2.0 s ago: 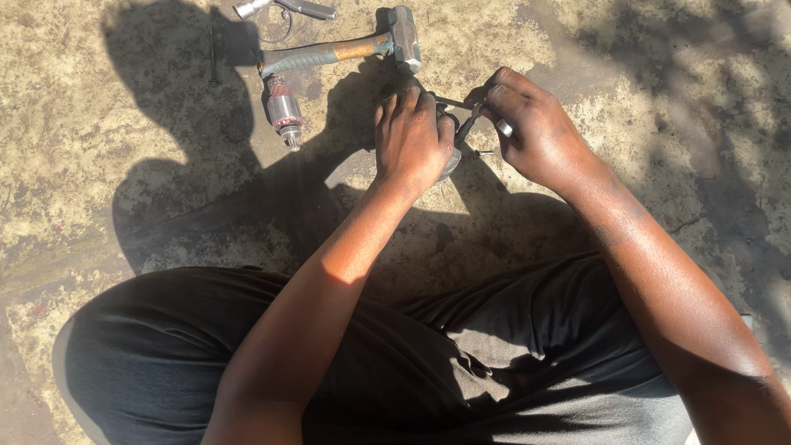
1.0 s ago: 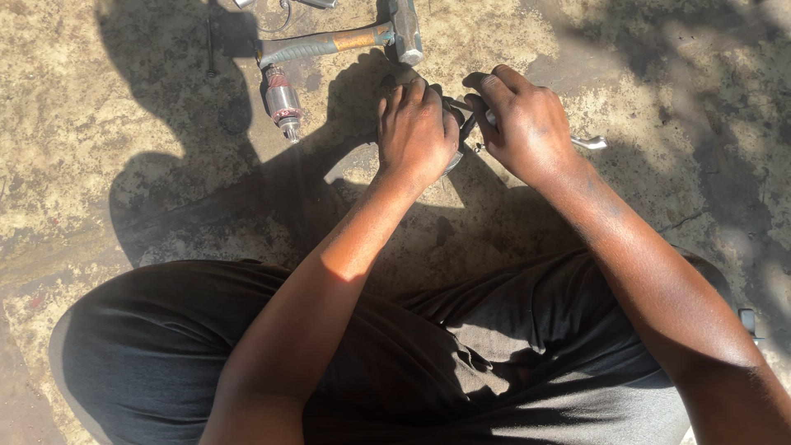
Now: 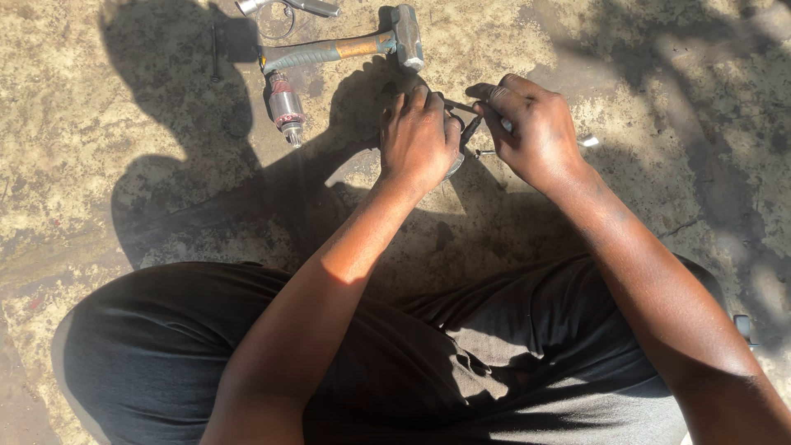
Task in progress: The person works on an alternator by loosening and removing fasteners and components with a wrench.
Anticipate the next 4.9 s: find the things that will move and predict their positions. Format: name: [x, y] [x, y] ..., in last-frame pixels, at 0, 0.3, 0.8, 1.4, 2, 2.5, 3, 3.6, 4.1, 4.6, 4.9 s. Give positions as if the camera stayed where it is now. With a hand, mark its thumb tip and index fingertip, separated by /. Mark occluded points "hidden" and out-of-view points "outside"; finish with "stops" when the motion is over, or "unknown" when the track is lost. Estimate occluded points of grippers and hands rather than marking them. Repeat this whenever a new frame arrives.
silver ring wrench: [544, 132] [508, 127] [505, 135] hidden hidden hidden hidden hidden hidden hidden hidden
left hand: [448, 121]/[432, 114] [446, 119]/[431, 108] [445, 123]/[430, 116] [448, 121]/[432, 115] [448, 122]/[430, 119] [448, 123]/[433, 114] [446, 122]/[433, 113] [447, 120]/[432, 115] [448, 122]/[434, 87] [441, 119]/[440, 110] [440, 120]/[438, 90]
right hand: [480, 110]/[476, 94] [476, 122]/[471, 83] [504, 131]/[467, 106] [483, 115]/[470, 95] [486, 126]/[469, 108] [477, 101]/[493, 97] [474, 99]/[488, 95] [478, 112]/[471, 97] [481, 107]/[505, 103] [485, 108]/[500, 95] [491, 110]/[495, 87]

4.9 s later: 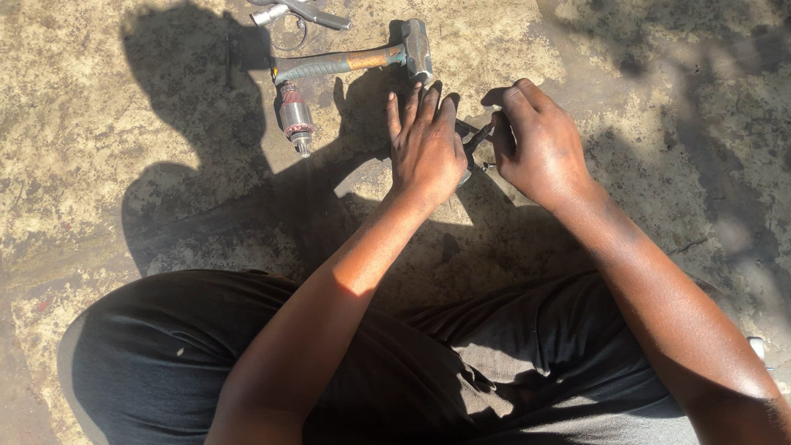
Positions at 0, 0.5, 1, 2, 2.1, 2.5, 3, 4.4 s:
long thin socket: [480, 137] [478, 137] [486, 123] [446, 296] stops
small dark bolt: hidden hidden hidden hidden [473, 152] [468, 147] [460, 139] [501, 171]
left hand: [448, 132]/[446, 103] [450, 137]/[446, 107] [446, 139]/[450, 85] [449, 135]/[448, 93] [449, 136]/[443, 95] [452, 137]/[444, 87] [448, 135]/[443, 87] [442, 128]/[443, 114]
right hand: [498, 124]/[503, 102] [488, 116]/[499, 110] [470, 125]/[489, 85] [463, 205]/[490, 217] [478, 162]/[495, 171] [468, 143]/[481, 131] [477, 152]/[471, 134] [525, 143]/[529, 136]

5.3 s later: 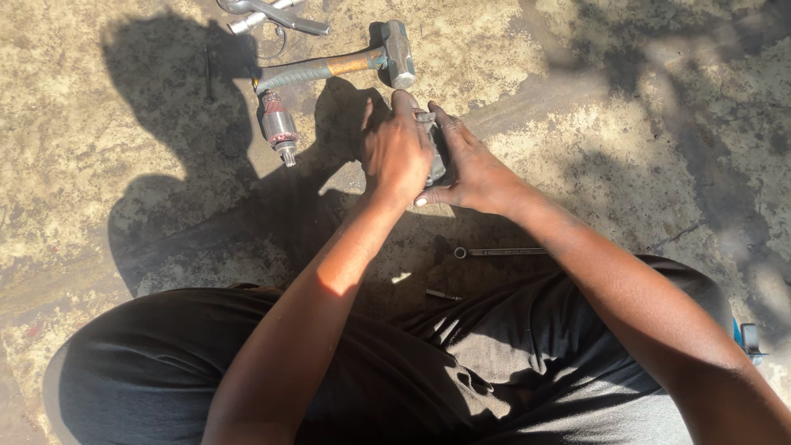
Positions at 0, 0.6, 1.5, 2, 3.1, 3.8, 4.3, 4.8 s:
long thin socket: [442, 295] [442, 295] [442, 295] [442, 295] [442, 295] [458, 224] [471, 167] [498, 148]
cast metal motor housing: [430, 148] [433, 145] [431, 170] [422, 171] [418, 156] [434, 149] [430, 151] [434, 168]
dirty gray rag: hidden [362, 200] [394, 194] [382, 188] [333, 203] [314, 196] stops
left hand: [413, 127]/[406, 108] [393, 191]/[385, 147] [422, 162]/[406, 170] [388, 148]/[396, 163] [331, 174]/[321, 132] [418, 124]/[425, 98] [420, 147]/[413, 116] [461, 161]/[478, 130]
right hand: [419, 208]/[441, 106] [430, 188]/[449, 120] [471, 159]/[449, 146] [450, 155]/[453, 167] [490, 219]/[500, 204] [449, 254]/[428, 246] [493, 151]/[492, 144] [519, 145]/[511, 142]

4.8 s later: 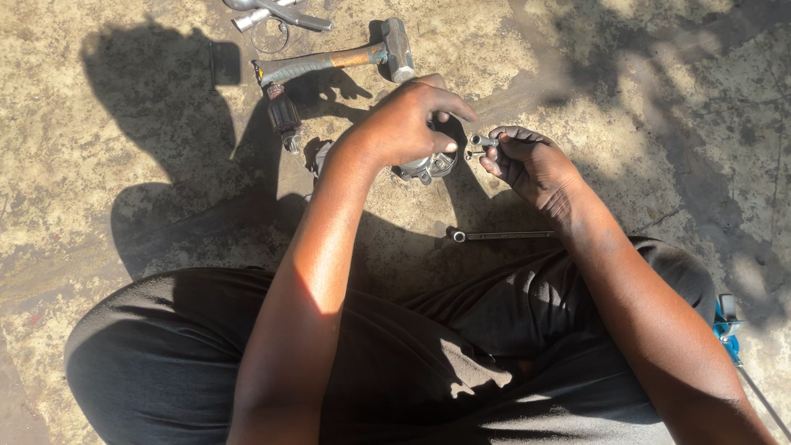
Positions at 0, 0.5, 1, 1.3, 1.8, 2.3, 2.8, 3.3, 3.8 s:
silver ring wrench: [508, 235] [508, 235] [508, 235] [508, 235] [508, 235] [508, 235] [508, 235] [506, 216] [542, 174]
long thin socket: [488, 141] [473, 127] [454, 140] [447, 140] [453, 143] [453, 146] [453, 146] [454, 146] [457, 139]
cast metal motor housing: [429, 158] [431, 158] [419, 144] [429, 149] [442, 147] stops
left hand: [455, 151]/[471, 121] [441, 149]/[445, 142] [418, 139]/[424, 118] [438, 148]/[448, 104] [453, 160]/[447, 135] [448, 159]/[446, 138] [453, 155]/[446, 142] [451, 154]/[443, 149] [453, 155]/[440, 145]
right hand: [507, 139]/[500, 136] [488, 114]/[485, 109] [446, 153]/[443, 132] [448, 154]/[446, 135] [464, 161]/[452, 137] [451, 158]/[461, 150] [491, 204]/[490, 192] [491, 216]/[469, 189] [485, 156]/[490, 145]

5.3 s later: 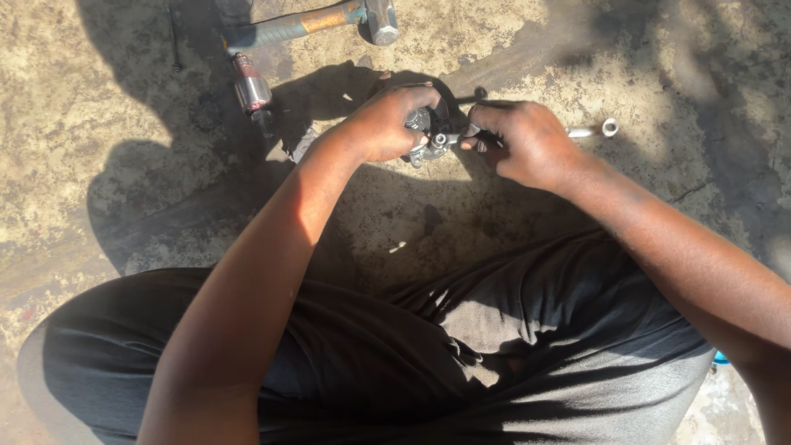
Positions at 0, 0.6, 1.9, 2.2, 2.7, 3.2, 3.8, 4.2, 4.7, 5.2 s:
silver ring wrench: [534, 133] [526, 137] [529, 136] [538, 135] [536, 74] [488, 57] [529, 156] [530, 128] [531, 93] [574, 178]
long thin socket: [440, 140] [444, 127] [441, 131] [446, 143] [457, 148] [445, 159] [456, 148] [456, 143] [462, 160] [483, 148]
cast metal motor housing: [425, 135] [428, 137] [423, 139] [431, 140] [438, 150] [425, 142] [431, 142] [435, 138] [429, 135] [427, 141]
left hand: [422, 140]/[437, 111] [440, 147]/[442, 130] [434, 127]/[447, 76] [444, 81]/[443, 62] [458, 122]/[483, 61] [437, 86]/[459, 53] [422, 139]/[435, 109] [434, 133]/[430, 103] [428, 123]/[435, 91] [433, 136]/[432, 103]
right hand: [484, 150]/[473, 137] [481, 145]/[481, 131] [449, 142]/[463, 138] [442, 134]/[461, 150] [461, 161]/[462, 158] [465, 149]/[473, 134] [452, 149]/[464, 160] [461, 134]/[462, 158] [484, 172]/[495, 171] [517, 154]/[507, 144]

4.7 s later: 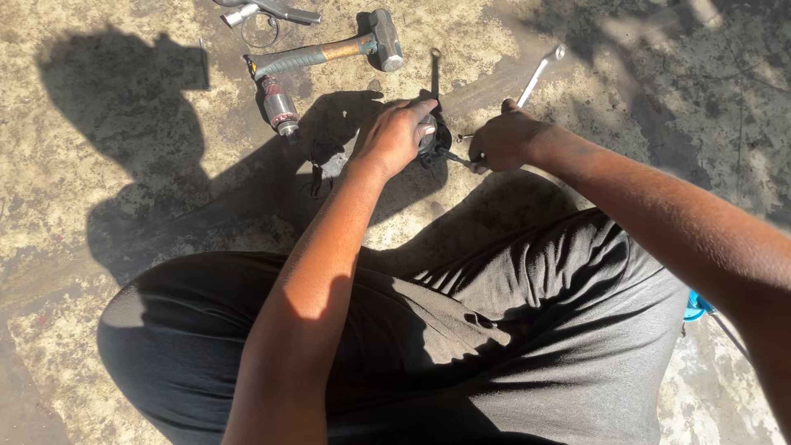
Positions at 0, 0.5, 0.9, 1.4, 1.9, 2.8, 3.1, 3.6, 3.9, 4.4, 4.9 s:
silver ring wrench: [524, 96] [565, 171] [617, 171] [575, 180] [555, 155] [498, 140] [514, 134] [485, 130] [505, 143] [495, 120] [537, 126]
long thin socket: [461, 161] [480, 149] [491, 153] [491, 153] [491, 153] [460, 137] [460, 131] [462, 121] stops
cast metal motor housing: [431, 138] [430, 144] [435, 149] [445, 152] [439, 151] [425, 137] [436, 134] [443, 132] [444, 131] [438, 130] [443, 134]
left hand: [431, 127]/[436, 99] [435, 139]/[433, 110] [453, 135]/[442, 125] [459, 111]/[449, 105] [454, 99]/[451, 104] [420, 138]/[434, 114] [430, 130]/[447, 105] [461, 134]/[459, 122] [458, 133]/[453, 125] [452, 130]/[453, 115] [451, 134]/[446, 127]
right hand: [479, 173]/[487, 172] [508, 155]/[496, 147] [542, 144]/[553, 154] [528, 173]/[539, 159] [522, 144]/[500, 142] [484, 144]/[467, 125] [490, 142]/[464, 121] [462, 136]/[462, 119] [469, 144]/[460, 117] [485, 129]/[474, 112] [475, 125]/[474, 115]

